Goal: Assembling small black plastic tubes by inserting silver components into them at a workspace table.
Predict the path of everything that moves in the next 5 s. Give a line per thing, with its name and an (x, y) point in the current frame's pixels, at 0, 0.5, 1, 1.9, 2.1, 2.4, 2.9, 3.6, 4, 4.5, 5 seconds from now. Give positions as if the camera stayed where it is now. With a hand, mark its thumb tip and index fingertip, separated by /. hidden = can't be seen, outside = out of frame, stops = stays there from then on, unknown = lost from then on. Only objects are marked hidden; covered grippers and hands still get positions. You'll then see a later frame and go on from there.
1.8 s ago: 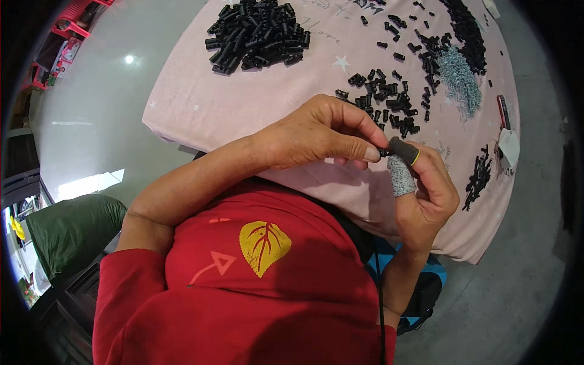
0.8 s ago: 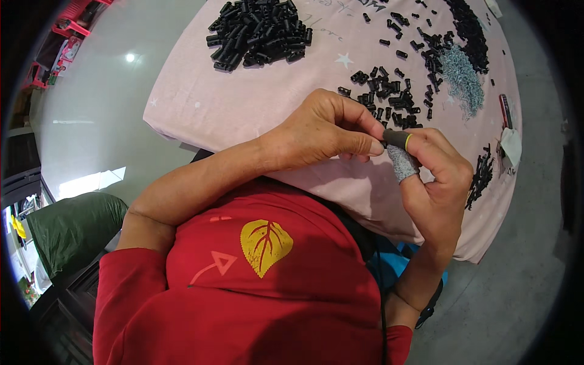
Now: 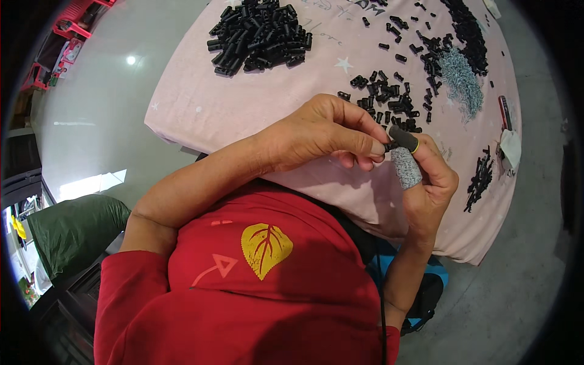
small black plastic tube: (390, 146) (391, 145) (388, 146) (385, 149) (385, 148) (385, 149) (384, 149) (401, 150) (393, 150) hidden hidden
left hand: (377, 147)/(383, 143) (379, 149)/(384, 145) (381, 145)/(386, 147) (378, 146)/(385, 148) (377, 145)/(383, 147) (379, 145)/(384, 148) (380, 144)/(382, 153) (374, 125)/(385, 138) (385, 160)/(389, 150) (267, 38)/(267, 27) (338, 114)/(355, 79)
right hand: (398, 154)/(396, 133) (376, 160)/(393, 128) (373, 153)/(392, 124) (372, 152)/(386, 132) (368, 151)/(387, 141) (363, 152)/(388, 139) (375, 154)/(388, 147) (390, 154)/(402, 137) (385, 156)/(397, 126) (391, 148)/(389, 132) (404, 161)/(405, 142)

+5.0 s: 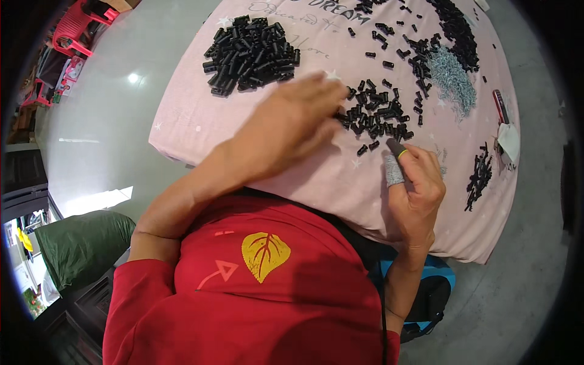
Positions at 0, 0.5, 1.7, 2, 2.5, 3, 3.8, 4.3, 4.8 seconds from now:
small black plastic tube: hidden hidden hidden hidden (365, 122) (372, 144) (375, 158) (375, 161) (343, 125)
left hand: (329, 126)/(343, 91) (348, 154)/(369, 116) (336, 143)/(356, 125) (342, 115)/(353, 94) (355, 125)/(361, 119) (367, 136)/(379, 136) (367, 152)/(376, 147) (363, 156)/(374, 154) (329, 122)/(348, 117)
right hand: (397, 166)/(396, 148) (428, 178)/(431, 166) (410, 174)/(406, 156) (406, 168)/(405, 147) (398, 159)/(401, 145) (392, 163)/(395, 146) (386, 163)/(392, 146) (385, 161)/(387, 145) (358, 168)/(358, 154)

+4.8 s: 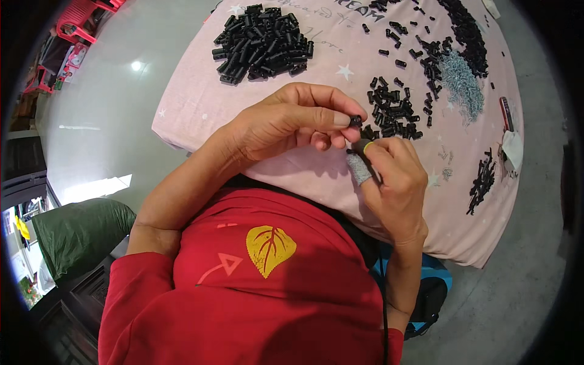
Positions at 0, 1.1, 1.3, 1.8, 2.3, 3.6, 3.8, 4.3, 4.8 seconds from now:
small black plastic tube: (356, 120) (369, 139) (373, 145) (375, 147) (375, 147) (371, 141) (370, 138) (378, 143) (386, 144)
left hand: (343, 116)/(360, 113) (361, 139)/(372, 137) (364, 144)/(374, 140) (363, 147)/(374, 141) (364, 148)/(375, 142) (361, 143)/(369, 139) (361, 140)/(368, 134) (367, 143)/(376, 138) (372, 145)/(382, 141)
right hand: (366, 165)/(367, 151) (384, 156)/(390, 141) (386, 158)/(395, 142) (390, 162)/(394, 145) (390, 159)/(392, 143) (393, 156)/(384, 133) (390, 154)/(383, 130) (389, 151)/(391, 126) (379, 157)/(391, 122)

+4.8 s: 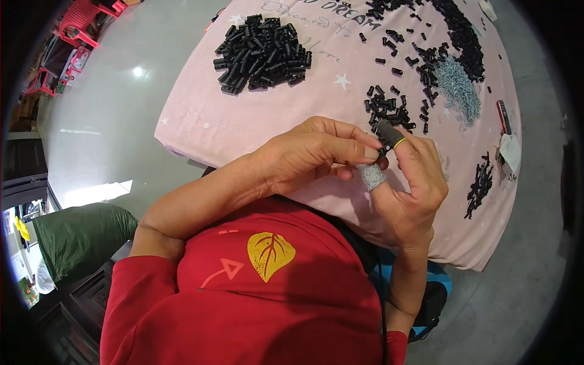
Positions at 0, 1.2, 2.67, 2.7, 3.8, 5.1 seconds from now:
loose bunch of short black tubes: (388, 109) (388, 109) (388, 109) (388, 109) (388, 109) (398, 118)
left hand: (369, 153)/(379, 149) (370, 146)/(380, 161) (370, 151)/(375, 159) (370, 152)/(375, 160) (292, 83)/(310, 64) (368, 154)/(390, 120)
right hand: (377, 164)/(388, 130) (374, 162)/(385, 136) (376, 166)/(384, 133) (376, 166)/(384, 133) (387, 159)/(388, 145) (419, 186)/(422, 176)

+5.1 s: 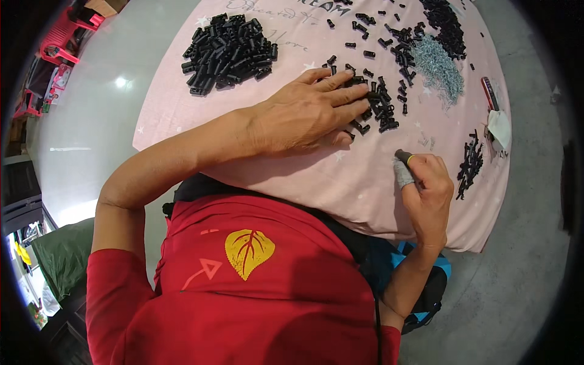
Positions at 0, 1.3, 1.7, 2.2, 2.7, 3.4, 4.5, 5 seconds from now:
tiny silver component: hidden (380, 154) (379, 153) (371, 144) (372, 151) (372, 170) hidden hidden
loose bunch of short black tubes: (372, 100) (362, 92) stops
left hand: (346, 141)/(366, 104) (371, 160)/(376, 152) (371, 154)/(373, 151) (371, 137)/(367, 142) (364, 153)/(364, 149) (363, 175)/(355, 170) (356, 135)/(347, 139) (305, 134)/(307, 133)
right hand: (404, 169)/(406, 159) (386, 164)/(385, 145) (378, 162)/(381, 133) (426, 165)/(424, 146) (375, 168)/(377, 153) (370, 182)/(375, 174) (383, 156)/(384, 144) (374, 157)/(372, 145)

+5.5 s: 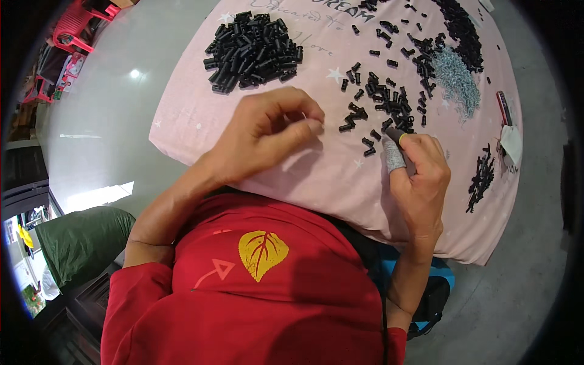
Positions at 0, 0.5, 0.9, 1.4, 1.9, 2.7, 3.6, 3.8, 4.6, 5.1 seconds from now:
small black plastic tube: hidden hidden hidden hidden hidden (388, 122) (358, 153) (358, 151) (342, 130) (343, 136)
left hand: (310, 126)/(313, 126) (487, 152)/(488, 141) (430, 76)/(426, 70) (370, 178)/(369, 182) (350, 157)/(355, 100) (380, 129)/(393, 120) (353, 165)/(360, 150) (354, 165)/(359, 149) (332, 144)/(346, 127) (337, 145)/(352, 132)
right hand: (397, 156)/(396, 137) (106, 260)/(104, 250) (354, 172)/(368, 137) (383, 192)/(387, 175) (422, 178)/(426, 172) (419, 180)/(423, 172) (379, 166)/(375, 146) (383, 168)/(375, 144) (378, 158)/(382, 146) (377, 151)/(379, 136)

